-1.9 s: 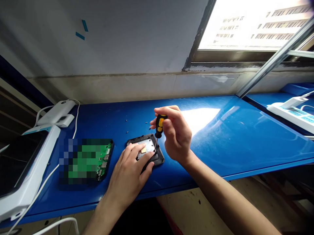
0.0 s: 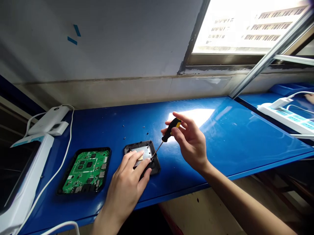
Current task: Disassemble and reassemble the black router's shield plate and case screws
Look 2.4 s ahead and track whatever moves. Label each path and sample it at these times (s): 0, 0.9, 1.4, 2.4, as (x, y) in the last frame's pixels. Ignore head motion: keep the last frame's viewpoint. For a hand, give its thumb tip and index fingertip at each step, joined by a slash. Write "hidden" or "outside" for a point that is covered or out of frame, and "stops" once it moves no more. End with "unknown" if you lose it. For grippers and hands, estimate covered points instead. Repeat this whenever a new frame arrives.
black and yellow screwdriver: (167, 134) (164, 133) (167, 132) (167, 126)
left hand: (147, 168)/(150, 160) (112, 177)/(121, 172) (148, 180)/(149, 166) (153, 183)/(151, 162)
right hand: (174, 129)/(174, 115) (166, 130)/(171, 112) (173, 127)/(175, 113) (171, 127)/(175, 111)

